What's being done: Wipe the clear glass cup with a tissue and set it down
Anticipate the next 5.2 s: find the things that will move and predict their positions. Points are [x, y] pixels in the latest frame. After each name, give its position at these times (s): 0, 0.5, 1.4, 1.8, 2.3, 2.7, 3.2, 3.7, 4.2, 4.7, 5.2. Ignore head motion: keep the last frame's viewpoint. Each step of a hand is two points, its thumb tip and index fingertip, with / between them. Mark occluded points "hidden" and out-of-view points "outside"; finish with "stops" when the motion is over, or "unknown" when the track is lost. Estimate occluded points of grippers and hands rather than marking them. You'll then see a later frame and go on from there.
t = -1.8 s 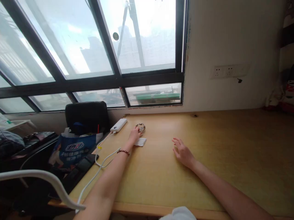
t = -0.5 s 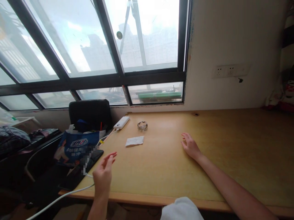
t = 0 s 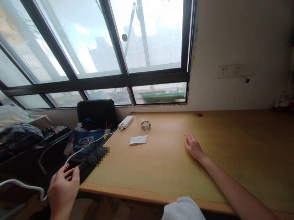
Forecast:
white tissue: [138, 140] [138, 140] [138, 140] [138, 140] [138, 140] [138, 140] [138, 140] [138, 140] [144, 136] [180, 135] [181, 136]
white charging cable: [69, 159] [81, 160] [113, 161] stops
right hand: [186, 142]/[184, 136] [186, 142]/[184, 136] [182, 145]/[178, 144] [180, 146]/[178, 149] [178, 142]/[176, 146] [179, 144]/[177, 148] [180, 145]/[179, 148] [185, 143]/[183, 146] [185, 143]/[183, 146] [185, 140]/[182, 138] [183, 137]/[183, 135]

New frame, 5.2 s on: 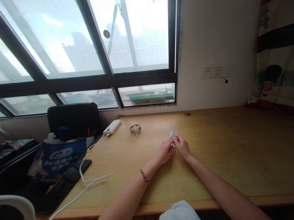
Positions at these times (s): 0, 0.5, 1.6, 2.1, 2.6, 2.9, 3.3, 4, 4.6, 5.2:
white tissue: [173, 137] [171, 139] [171, 142] [172, 142] [173, 144] [172, 146] [173, 145] [171, 143] [169, 138] [171, 143]
left hand: [173, 147]/[177, 141] [178, 151]/[183, 150] [169, 142]/[168, 137] [169, 142]/[169, 138] [170, 143]/[172, 141] [170, 144]/[172, 143] [166, 139]/[167, 141] [167, 140]/[168, 139] [157, 135]/[158, 134] [139, 132]/[138, 131]

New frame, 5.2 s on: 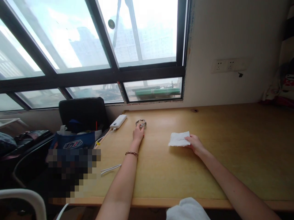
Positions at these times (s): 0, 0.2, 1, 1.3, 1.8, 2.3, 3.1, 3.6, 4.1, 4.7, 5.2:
clear glass cup: [141, 124] [141, 125] [179, 134] [182, 137] [177, 135] [175, 138] [178, 137] [176, 139] [178, 140] [179, 137] [177, 139]
white tissue: [179, 139] [179, 139] [184, 134] [184, 134] [183, 137] [182, 137] [182, 140] [183, 137] [182, 138] [183, 143] [181, 142]
left hand: [145, 127]/[143, 125] [145, 128]/[144, 127] [176, 144]/[178, 140] [182, 147]/[176, 130] [176, 138]/[174, 128] [166, 131]/[174, 134] [179, 142]/[179, 134] [168, 132]/[178, 138] [169, 133]/[178, 141] [180, 144]/[180, 135] [173, 137]/[178, 142]
right hand: [184, 138]/[183, 136] [184, 137]/[183, 136] [181, 135]/[180, 134] [182, 134]/[181, 141] [180, 136]/[179, 142] [178, 138]/[179, 147] [182, 135]/[181, 145] [181, 136]/[181, 142] [181, 137]/[181, 143] [180, 139]/[179, 143] [178, 141]/[178, 144]

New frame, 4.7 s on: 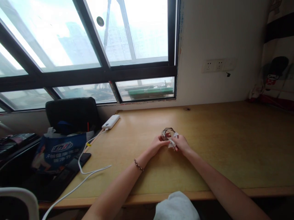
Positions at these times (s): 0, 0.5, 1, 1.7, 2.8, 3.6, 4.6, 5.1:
clear glass cup: [168, 135] [167, 138] [169, 136] [168, 137] [169, 143] [170, 136] [172, 138] [170, 135]
white tissue: [174, 141] [172, 141] [175, 137] [174, 136] [172, 140] [175, 135] [174, 133] [173, 136]
left hand: [170, 142]/[171, 134] [164, 135]/[169, 140] [167, 137]/[172, 140] [161, 132]/[169, 136] [167, 140]/[170, 146] [172, 142]/[173, 136] [172, 142]/[171, 138] [171, 143]/[168, 136]
right hand: [171, 137]/[170, 141] [170, 139]/[170, 142] [173, 134]/[174, 143] [174, 135]/[175, 137] [172, 139]/[172, 139] [175, 134]/[174, 137] [178, 134]/[178, 133] [171, 134]/[171, 136]

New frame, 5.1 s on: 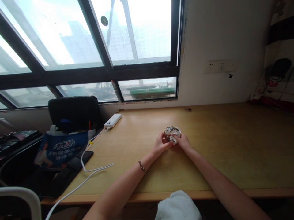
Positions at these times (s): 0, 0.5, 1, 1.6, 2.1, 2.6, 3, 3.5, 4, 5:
clear glass cup: [172, 134] [178, 133] [178, 137] [176, 137] [168, 136] [176, 138] [178, 135] [180, 138] [176, 137] [174, 135]
white tissue: [175, 136] [180, 129] [168, 135] [170, 137] [170, 135] [171, 132] [166, 132] [175, 137] [174, 137] [171, 135]
left hand: [174, 143]/[170, 136] [170, 138]/[169, 131] stops
right hand: [173, 134]/[172, 136] [177, 132]/[176, 131] [175, 137]/[172, 136] [173, 137]/[170, 135] [173, 138]/[171, 137] [177, 133]/[173, 134] [175, 134]/[172, 136] [175, 137]/[175, 138] [177, 135]/[171, 135] [179, 131]/[175, 131]

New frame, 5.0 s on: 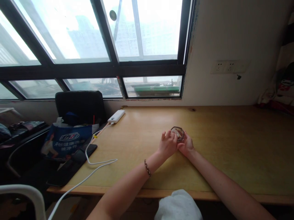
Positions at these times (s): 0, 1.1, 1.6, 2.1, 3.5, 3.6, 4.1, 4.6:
clear glass cup: [177, 134] [176, 134] [178, 133] [179, 134] [174, 130] [176, 130] [181, 138] [184, 136]
white tissue: [174, 134] [174, 134] [172, 135] [173, 132] [167, 134] [169, 135] [168, 134] [176, 135]
left hand: [184, 145]/[177, 137] [180, 144]/[179, 140] [175, 137]/[174, 139] [171, 134]/[174, 130] [168, 131]/[173, 130] [171, 133]/[175, 132] [173, 134]/[172, 137] [180, 143]/[182, 135]
right hand: [183, 130]/[178, 130] [182, 131]/[178, 127] [180, 131]/[182, 126] [174, 137]/[182, 126] [184, 130]/[172, 128] [186, 130]/[173, 128] [186, 131]/[183, 133] [191, 130]/[185, 131]

